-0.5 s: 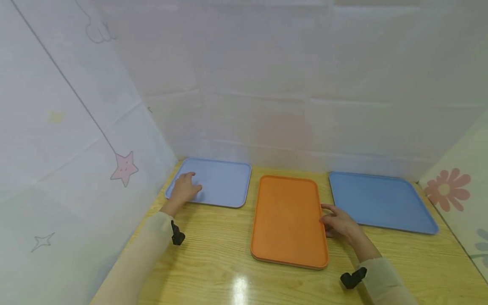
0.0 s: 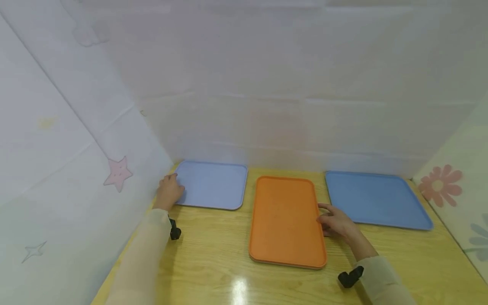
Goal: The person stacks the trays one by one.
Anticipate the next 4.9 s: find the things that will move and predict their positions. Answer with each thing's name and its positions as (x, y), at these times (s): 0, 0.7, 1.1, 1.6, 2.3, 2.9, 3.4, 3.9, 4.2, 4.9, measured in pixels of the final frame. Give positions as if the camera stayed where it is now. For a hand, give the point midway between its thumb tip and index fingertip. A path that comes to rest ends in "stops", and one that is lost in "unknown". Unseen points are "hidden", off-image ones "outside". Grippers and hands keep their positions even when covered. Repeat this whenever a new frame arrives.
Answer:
lavender tray: (207, 184) (208, 184) (208, 186) (206, 190) (205, 194) (200, 193) (209, 184) (239, 183) (257, 180) (271, 176)
left hand: (173, 181) (169, 185) (163, 189) (158, 197) (157, 195) (150, 198) (157, 196) (186, 196) (204, 195) (219, 192)
right hand: (311, 212) (311, 212) (311, 212) (311, 212) (311, 212) (311, 212) (308, 205) (291, 207) (284, 208) (289, 202)

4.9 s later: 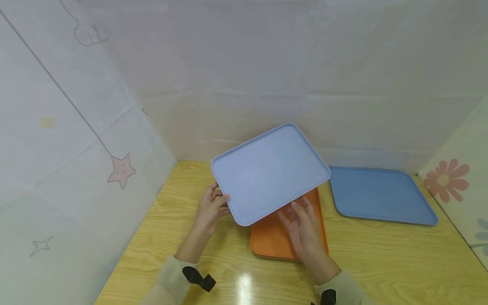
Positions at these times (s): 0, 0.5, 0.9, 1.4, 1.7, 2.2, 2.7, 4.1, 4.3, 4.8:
lavender tray: (270, 173) (275, 173) (278, 176) (279, 179) (280, 188) (284, 199) (282, 211) (287, 210) stops
left hand: (220, 189) (227, 192) (232, 195) (233, 198) (222, 192) (230, 190) (241, 193) (247, 196) stops
right hand: (289, 198) (292, 196) (295, 197) (300, 199) (305, 200) (313, 202) stops

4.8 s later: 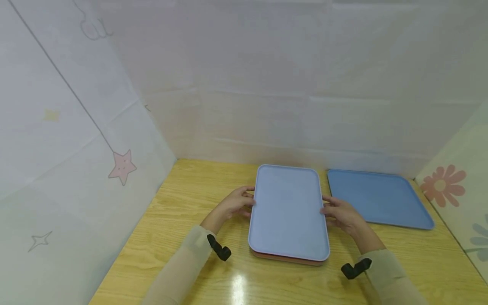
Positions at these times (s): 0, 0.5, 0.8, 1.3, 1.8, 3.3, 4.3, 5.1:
right hand: (314, 203) (313, 204) (313, 206) (314, 208) (314, 208) (337, 202) (387, 197) (409, 202)

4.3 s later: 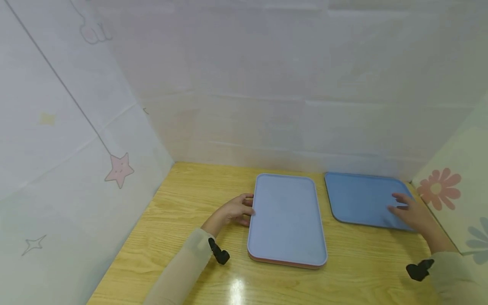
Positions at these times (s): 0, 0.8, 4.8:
right hand: (384, 200) (406, 204) unknown

